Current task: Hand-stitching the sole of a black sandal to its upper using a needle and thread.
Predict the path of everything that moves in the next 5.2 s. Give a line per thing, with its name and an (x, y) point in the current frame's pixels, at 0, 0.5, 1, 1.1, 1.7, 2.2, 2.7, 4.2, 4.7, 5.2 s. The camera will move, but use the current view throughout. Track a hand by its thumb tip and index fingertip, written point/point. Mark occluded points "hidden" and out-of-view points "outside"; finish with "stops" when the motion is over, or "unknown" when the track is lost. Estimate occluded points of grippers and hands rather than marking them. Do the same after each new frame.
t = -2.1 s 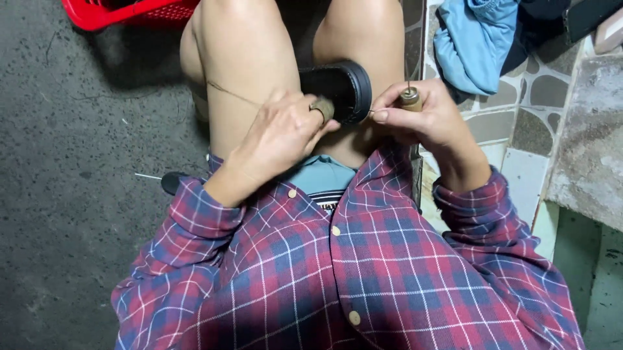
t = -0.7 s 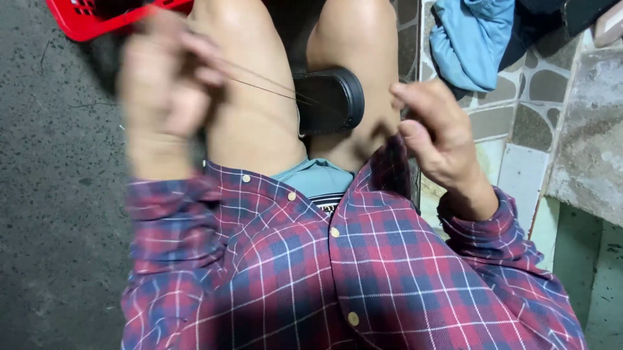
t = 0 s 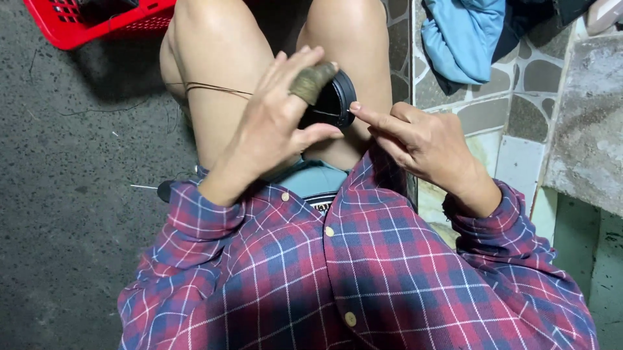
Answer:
black sandal: (329, 100) (331, 109) (332, 120) (334, 126) (330, 115) (330, 115) (330, 115) (330, 115) (330, 115) (351, 120)
wooden-handled stitching awl: hidden (391, 124) (375, 135) (377, 141) (380, 135) (379, 134) (398, 143) (370, 169) (363, 148) (378, 135)
dark stitching thread: (224, 90) (224, 90) (224, 90) (224, 90) (231, 122) (241, 129) (238, 133) (243, 137) (247, 134) (261, 120)
left hand: (341, 138)/(327, 63) (352, 138)/(335, 83) (346, 151)/(338, 106) (346, 156)/(344, 108) (316, 142)/(305, 148) (335, 128)/(338, 129) (333, 142)/(338, 125) (354, 147)/(348, 152) (331, 136)/(333, 140) (338, 137)/(334, 105)
right hand: (378, 129)/(357, 108) (379, 133)/(354, 114) (363, 140)/(350, 130) (362, 148)/(352, 136) (372, 139)/(356, 130) (372, 141)/(355, 129) (389, 156)/(362, 138) (351, 169)/(350, 162) (363, 158)/(360, 145) (570, 118)/(570, 125)

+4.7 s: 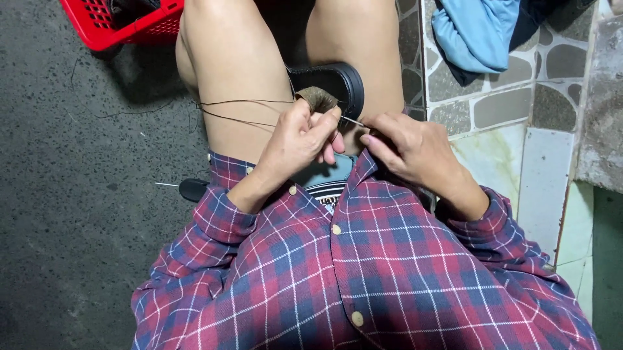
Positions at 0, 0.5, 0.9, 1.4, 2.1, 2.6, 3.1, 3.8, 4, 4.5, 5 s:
black sandal: (329, 86) (350, 91) (325, 83) (325, 83) (325, 83) (325, 83) (327, 131) (337, 127) (350, 140) (351, 125) (351, 123)
wooden-handled stitching awl: (368, 128) (383, 116) (394, 107) (382, 87) (470, 15) (475, 64) (373, 96) (396, 109) (391, 103) (380, 110) (379, 116)
dark stitching thread: (253, 111) (267, 105) (268, 95) (337, 80) (369, 62) (240, 91) (264, 100) (250, 119) (245, 127) stops
left hand: (336, 116)/(338, 122) (340, 113)/(335, 81) (344, 124)/(340, 120) outside (351, 95)/(357, 100) outside/(81, 26) (10, 125)/(49, 128) (242, 89)/(218, 69) (362, 153)/(332, 135) (356, 153)/(334, 133) (354, 146)/(345, 88)
right hand: (367, 137)/(366, 126) (592, 92)/(593, 100) (376, 120)/(379, 116) (350, 110)/(356, 113) (430, 48)/(416, 47) (429, 66)/(444, 29) (358, 111)/(355, 82) (376, 115)/(381, 92) (363, 111)/(371, 88) (355, 115)/(365, 92) (350, 122)/(359, 89)

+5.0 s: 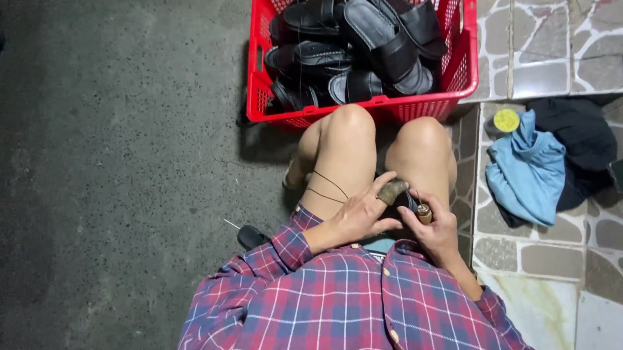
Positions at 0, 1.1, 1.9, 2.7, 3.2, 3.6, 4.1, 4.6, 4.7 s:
black sandal: (403, 200) (393, 195) (397, 195) (396, 196) (395, 194) (393, 194) (392, 188) stops
wooden-handled stitching awl: (423, 212) (427, 220) hidden (434, 228) (426, 215) (419, 213) stops
left hand: (399, 227)/(403, 185) (394, 217)/(380, 208) (401, 228)/(401, 180) (403, 225)/(403, 181) (404, 221)/(391, 194) (404, 223)/(396, 177) (380, 226)/(384, 223) (383, 213)/(383, 209) (383, 214)/(388, 203)
right hand: (400, 210)/(412, 189) (412, 222)/(416, 200) (421, 235)/(412, 212) (422, 239)/(411, 209) (417, 223)/(407, 204) (406, 218)/(403, 204) (410, 218)/(406, 211) (414, 219)/(404, 208) (414, 222)/(403, 209)

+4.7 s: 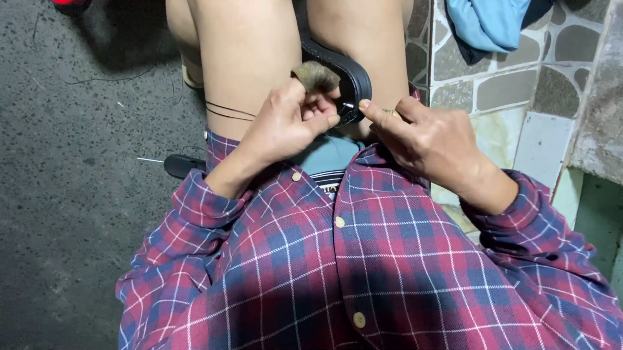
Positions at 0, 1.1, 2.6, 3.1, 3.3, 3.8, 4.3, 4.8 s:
black sandal: (341, 78) (341, 78) (341, 78) (341, 78) (341, 78) (341, 78) (341, 78) (351, 85)
wooden-handled stitching awl: (391, 114) (392, 146) (403, 111) (400, 85) (397, 83) (435, 91) (426, 96) (419, 100)
dark stitching thread: (234, 112) (256, 116) (247, 118) (234, 95) (343, 74) (241, 113) (261, 79) (242, 79)
left hand: (336, 120)/(340, 100) (366, 121)/(358, 126) (356, 117)/(354, 98) outside outside (361, 111)/(365, 125) (199, 23)/outside (366, 117)/(355, 59)
right hand: (381, 123)/(364, 109) (358, 147)/(360, 140) (374, 129)/(377, 125) (365, 105)/(370, 106) (361, 101)/(368, 103) (413, 96)/(403, 79) (396, 117)/(379, 93) (399, 119)/(381, 91)

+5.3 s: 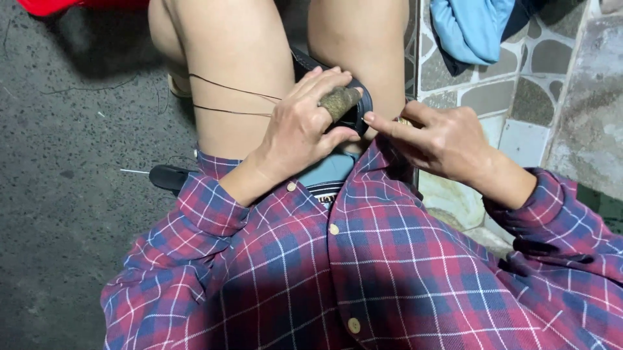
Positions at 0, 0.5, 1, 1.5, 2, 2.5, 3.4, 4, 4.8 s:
wooden-handled stitching awl: (403, 122) (386, 124) (388, 150) (391, 149) (388, 150) (389, 148) (390, 152) (390, 158) (419, 160)
dark stitching thread: (234, 99) (234, 99) (236, 115) (243, 125) (242, 129) (248, 108) (248, 139) (235, 136) (246, 138)
left hand: (365, 136)/(332, 117) (359, 138)/(332, 123) (334, 158)/(324, 157) (355, 152)/(365, 150) (348, 159)/(358, 146) (189, 69)/(189, 51) (356, 176)/(358, 173) (338, 156)/(342, 139) (334, 158)/(327, 152)
right hand: (388, 137)/(371, 118) (379, 132)/(361, 124) (379, 155)/(368, 146) (378, 152)/(368, 143) (376, 153)/(363, 142) (370, 151)/(365, 138) (377, 154)/(364, 145) (381, 165)/(364, 152) (388, 162)/(394, 145)

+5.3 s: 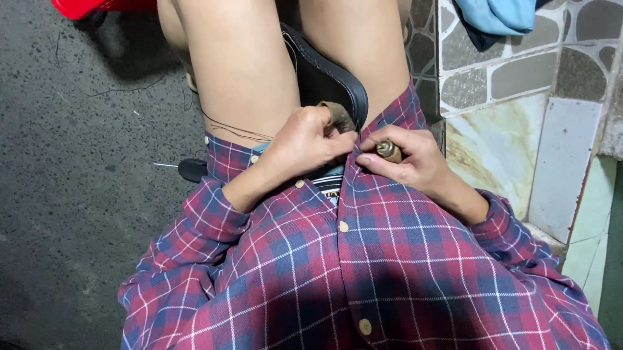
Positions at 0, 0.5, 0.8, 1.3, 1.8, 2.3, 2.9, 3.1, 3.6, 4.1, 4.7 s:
wooden-handled stitching awl: (388, 150) (378, 138) (385, 127) (396, 112) (400, 119) (392, 106) (425, 97) hidden hidden hidden (405, 116)
dark stitching thread: (241, 131) (234, 130) (238, 132) (243, 135) (345, 92) (334, 77) (366, 108) (248, 91) (228, 91) stops
left hand: (358, 138)/(348, 139) (335, 127)/(336, 128) (335, 121)/(329, 98) (340, 126)/(335, 141) outside/(352, 20) outside (283, 79)/(302, 92) (72, 23)/(93, 33) (341, 115)/(329, 66) (359, 130)/(338, 79) (362, 128)/(325, 120)
right hand: (360, 158)/(362, 147) (372, 143)/(363, 131) unknown

